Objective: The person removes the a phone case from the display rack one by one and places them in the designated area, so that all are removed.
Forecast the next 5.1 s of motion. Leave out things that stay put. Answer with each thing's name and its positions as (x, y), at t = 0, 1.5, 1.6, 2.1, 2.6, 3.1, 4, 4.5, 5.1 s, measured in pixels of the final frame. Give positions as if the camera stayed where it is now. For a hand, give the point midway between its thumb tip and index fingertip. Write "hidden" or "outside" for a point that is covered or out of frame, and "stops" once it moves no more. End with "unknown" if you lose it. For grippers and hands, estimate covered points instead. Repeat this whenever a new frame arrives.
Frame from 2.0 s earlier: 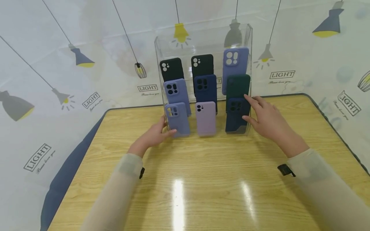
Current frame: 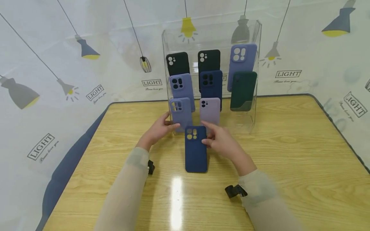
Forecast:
navy blue phone case: (196, 149) (172, 157) stops
right hand: (201, 130) (180, 139) (180, 139) (180, 136) (190, 110) (214, 99) (216, 107) (216, 108) (215, 103)

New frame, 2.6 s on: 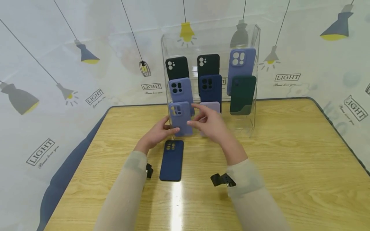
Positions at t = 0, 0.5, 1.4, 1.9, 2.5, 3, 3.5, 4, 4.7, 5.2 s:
light pink-lilac phone case: (211, 112) (211, 112) (210, 120) (209, 120) (206, 117) (199, 131) (195, 148) (193, 157) (192, 162) (192, 161)
right hand: (190, 113) (214, 103) (216, 110) (216, 112) (214, 107) (207, 119) (202, 134) (201, 142) (200, 146) (199, 146)

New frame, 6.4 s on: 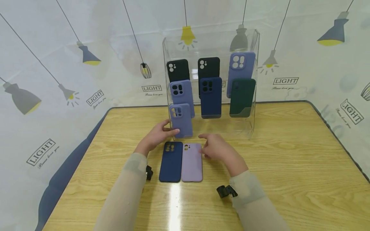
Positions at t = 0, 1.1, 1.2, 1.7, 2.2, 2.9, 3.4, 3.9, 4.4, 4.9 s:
periwinkle phone case: (181, 121) (181, 121) (181, 121) (181, 122) (181, 122) (182, 123) (182, 122) (181, 123) (195, 105) (210, 116)
right hand: (199, 142) (187, 110) (187, 111) (187, 114) (187, 115) (188, 115) (188, 114) (188, 115) (203, 98) (218, 107)

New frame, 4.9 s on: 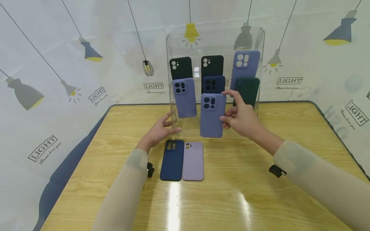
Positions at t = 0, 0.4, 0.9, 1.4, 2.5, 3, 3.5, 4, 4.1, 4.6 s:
periwinkle phone case: (213, 116) (218, 133) (219, 146) (218, 158) (215, 160) stops
right hand: (220, 106) (225, 122) (225, 133) (223, 143) (220, 147) (227, 142) (238, 124) (246, 95) (248, 88) (250, 82)

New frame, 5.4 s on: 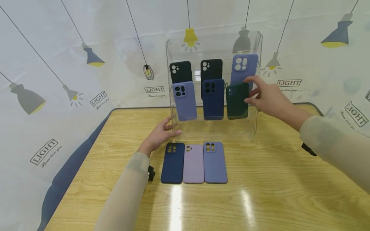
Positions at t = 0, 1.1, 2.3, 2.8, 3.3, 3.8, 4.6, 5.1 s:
dark green phone case: (238, 101) (241, 84) (243, 142) (239, 159) (238, 162) stops
right hand: (242, 92) (249, 76) (247, 129) (241, 145) (242, 149) (240, 150) (237, 141) (223, 98)

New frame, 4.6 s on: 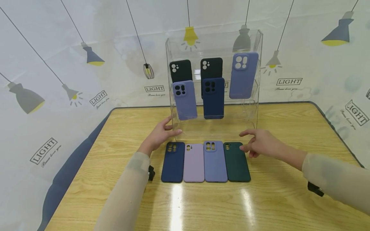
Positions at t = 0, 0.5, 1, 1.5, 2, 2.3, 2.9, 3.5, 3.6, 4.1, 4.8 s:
navy blue phone case: (213, 98) (213, 98) (213, 98) (213, 99) (214, 99) (214, 99) (217, 98) (251, 107) (256, 116) (265, 152) (260, 162)
right hand: (237, 140) (224, 97) (218, 88) (220, 90) (219, 90) (220, 90) (224, 89) (258, 93) (262, 101) (264, 136) (258, 146)

